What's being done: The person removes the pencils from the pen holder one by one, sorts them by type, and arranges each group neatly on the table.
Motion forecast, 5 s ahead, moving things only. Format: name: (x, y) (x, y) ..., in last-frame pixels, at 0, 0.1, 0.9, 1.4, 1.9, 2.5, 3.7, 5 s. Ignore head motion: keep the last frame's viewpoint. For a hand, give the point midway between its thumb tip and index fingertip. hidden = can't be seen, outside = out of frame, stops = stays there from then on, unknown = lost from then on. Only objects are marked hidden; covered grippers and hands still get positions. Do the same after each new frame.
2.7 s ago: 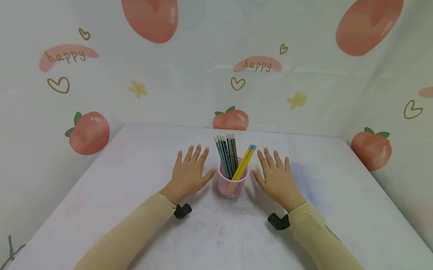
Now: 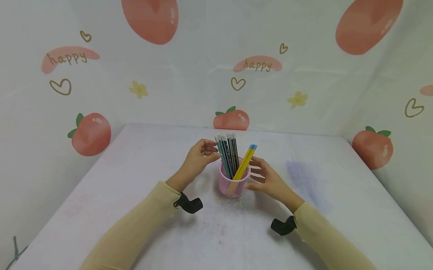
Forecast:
teal pencil: (223, 159) (223, 159) (223, 159) (223, 159) (223, 159) (223, 159) (223, 159) (207, 134)
left hand: (216, 150) (216, 150) (216, 151) (217, 151) (218, 152) (219, 153) (220, 155) (201, 122)
right hand: (245, 172) (244, 172) (237, 175) (235, 176) stops

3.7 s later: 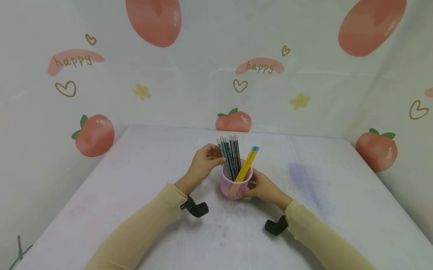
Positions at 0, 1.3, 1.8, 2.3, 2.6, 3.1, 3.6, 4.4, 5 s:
teal pencil: (225, 160) (209, 135) (204, 143) (205, 170) (205, 177) (205, 183) stops
left hand: (222, 156) (203, 124) (198, 125) (204, 152) (205, 162) (205, 168) stops

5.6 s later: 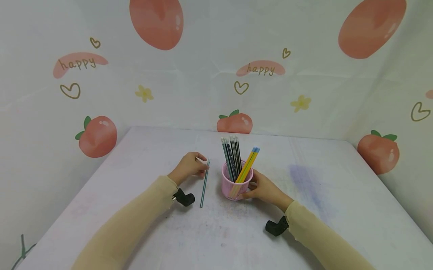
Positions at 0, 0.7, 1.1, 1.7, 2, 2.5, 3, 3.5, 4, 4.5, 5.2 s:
teal pencil: (228, 161) (228, 161) (228, 161) (228, 161) (228, 161) (228, 161) (228, 161) (228, 161) (226, 157) (221, 152) (213, 140)
left hand: (206, 165) (211, 147) (218, 149) (221, 155) (223, 156) (224, 157) (225, 158) (225, 157) (221, 151) (216, 142) (207, 129)

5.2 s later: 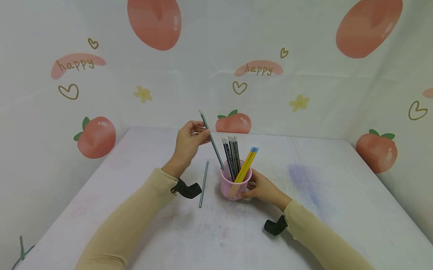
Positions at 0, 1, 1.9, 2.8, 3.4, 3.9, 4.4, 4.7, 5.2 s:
teal pencil: (212, 140) (204, 152) (200, 172) (199, 183) stops
left hand: (205, 129) (201, 135) (200, 155) (200, 169) (200, 170) (200, 170) (200, 169) (200, 169) (199, 165)

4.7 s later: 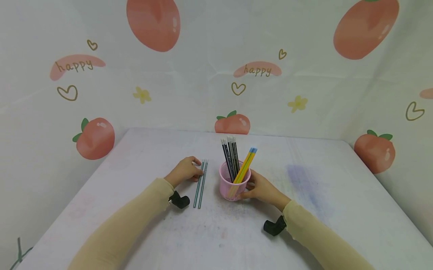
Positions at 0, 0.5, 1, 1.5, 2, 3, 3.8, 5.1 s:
dark navy pencil: (227, 161) (227, 161) (227, 161) (227, 161) (227, 161) (227, 161) (227, 160) (216, 143)
left hand: (200, 170) (199, 165) (203, 152) (213, 151) (219, 155) (224, 158) (224, 157) (209, 131)

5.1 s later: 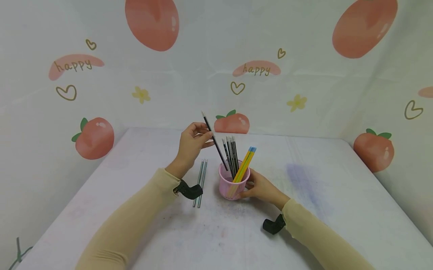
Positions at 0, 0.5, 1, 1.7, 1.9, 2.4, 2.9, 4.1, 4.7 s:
dark navy pencil: (215, 143) (206, 138) (198, 147) (193, 167) (193, 170) (192, 179) (192, 182) stops
left hand: (208, 131) (199, 121) (193, 130) (192, 150) (192, 154) (193, 164) stops

